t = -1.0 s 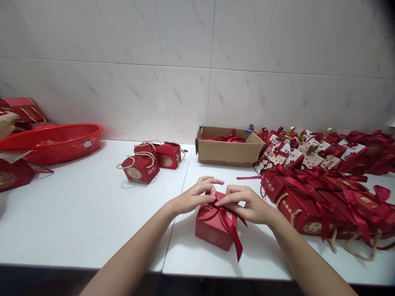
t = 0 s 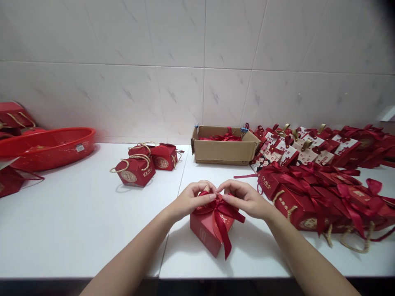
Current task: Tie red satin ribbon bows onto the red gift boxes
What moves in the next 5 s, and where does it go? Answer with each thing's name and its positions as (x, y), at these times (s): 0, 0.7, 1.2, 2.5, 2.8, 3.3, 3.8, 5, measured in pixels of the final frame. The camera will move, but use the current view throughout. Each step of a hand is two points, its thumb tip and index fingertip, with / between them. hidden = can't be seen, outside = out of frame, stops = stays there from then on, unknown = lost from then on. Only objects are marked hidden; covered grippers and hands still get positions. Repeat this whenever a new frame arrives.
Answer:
left hand: (216, 196)/(207, 203) (220, 204)/(204, 206) (214, 190)/(213, 198) (219, 198)/(205, 195) (220, 206)/(204, 197) (220, 209)/(213, 199) (212, 186)/(212, 197) (211, 183)/(209, 186)
right hand: (223, 197)/(217, 195) (230, 189)/(228, 185) (224, 189)/(225, 194) (230, 193)/(243, 205) (228, 191)/(239, 200) (227, 188)/(241, 194) (229, 183)/(240, 195) (240, 239)/(215, 184)

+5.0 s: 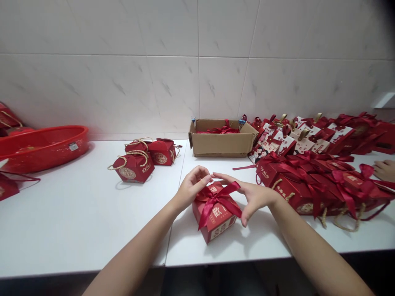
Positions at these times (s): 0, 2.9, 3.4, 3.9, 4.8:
red gift box with rope handles: (134, 167) (136, 167) (210, 174) (206, 174) (204, 174)
left hand: (211, 175)/(209, 178) (148, 164)/(113, 164) (206, 186)/(189, 156) (209, 188)/(190, 156) (206, 186)/(191, 157)
right hand: (241, 226)/(215, 176) (211, 184)/(212, 169) (221, 168)/(215, 162) (209, 187)/(211, 162) unknown

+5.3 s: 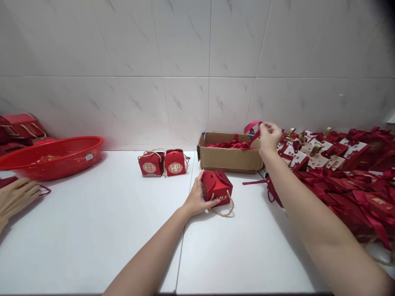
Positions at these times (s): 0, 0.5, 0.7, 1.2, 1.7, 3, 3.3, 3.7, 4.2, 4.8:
red satin ribbon: hidden (285, 218) (268, 219) (264, 223) (261, 218) (255, 215) stops
left hand: (218, 201)/(203, 170) (205, 184)/(194, 167) (203, 180)/(202, 176) (205, 182)/(204, 191) (208, 179)/(211, 189) (214, 187)/(206, 168) (215, 189)/(207, 170) stops

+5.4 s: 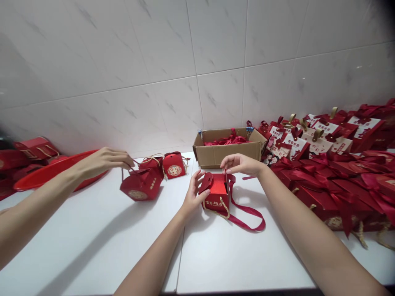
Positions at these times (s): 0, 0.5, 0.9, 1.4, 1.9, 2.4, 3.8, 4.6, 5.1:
red gift box with rope handles: (216, 193) (216, 194) (216, 194) (218, 199) (220, 202) (218, 198) (218, 198) (218, 198) (215, 200)
red satin ribbon: (249, 210) (235, 168) (232, 175) (231, 186) (233, 195) (224, 185) (215, 180) (213, 181) (209, 182)
left hand: (209, 189)/(201, 171) (209, 189)/(204, 174) (203, 182)/(197, 178) (198, 181)/(194, 179) (201, 178)/(202, 186) (181, 154)/(182, 159) (158, 149)/(162, 140) (156, 140)/(158, 141) (158, 140)/(158, 137)
right hand: (227, 173)/(222, 168) (302, 116)/(312, 106) (239, 137)/(238, 132) (209, 178)/(211, 174) (205, 180)/(207, 178) (229, 171)/(220, 165) (234, 154)/(232, 150) (253, 136)/(252, 135) (255, 135)/(254, 135)

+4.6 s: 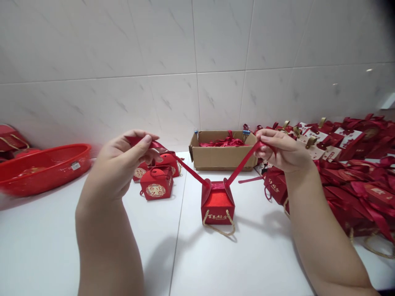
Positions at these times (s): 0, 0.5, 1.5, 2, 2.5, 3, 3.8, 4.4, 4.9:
red gift box with rope handles: (218, 204) (216, 206) (218, 237) (219, 238) (224, 235) (226, 235) (226, 235) (226, 235) (227, 246)
red satin ribbon: (217, 186) (213, 188) (213, 219) (216, 220) (220, 214) (224, 215) (224, 212) (213, 174) (224, 185)
left hand: (154, 137)/(156, 139) (158, 138)/(158, 133) (184, 130)/(179, 126) (207, 142)/(186, 139) (199, 138)/(181, 138) (229, 157)/(223, 155) (225, 168)/(223, 175) (210, 160)/(212, 154) (183, 183)/(182, 174)
right hand: (259, 139)/(257, 139) (263, 139)/(259, 139) (243, 135)/(243, 141) (255, 130)/(253, 138) (259, 125)/(257, 132) (231, 154)/(224, 148) (232, 172)/(224, 177) (234, 161)/(222, 160) (257, 176)/(254, 180)

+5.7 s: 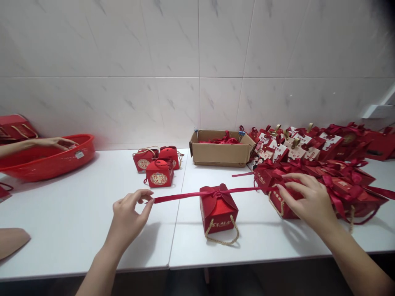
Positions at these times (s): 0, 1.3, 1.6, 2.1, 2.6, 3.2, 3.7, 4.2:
red gift box with rope handles: (218, 210) (207, 192) stops
red satin ribbon: (217, 192) (206, 181) (219, 185) (216, 181) (217, 175) (214, 162) (211, 165) (210, 174)
left hand: (153, 200)/(152, 197) (154, 181)/(157, 176) (196, 177)/(196, 174) (204, 185)/(206, 178) (203, 187)/(205, 179) (207, 184)/(204, 178) (202, 165)/(196, 171) (206, 173)/(202, 173)
right hand: (281, 188)/(284, 191) (262, 173)/(262, 168) (229, 167)/(228, 171) (219, 183)/(223, 184) (224, 175)/(222, 178) (219, 161)/(213, 162) (213, 169)/(213, 168) (209, 174)/(210, 179)

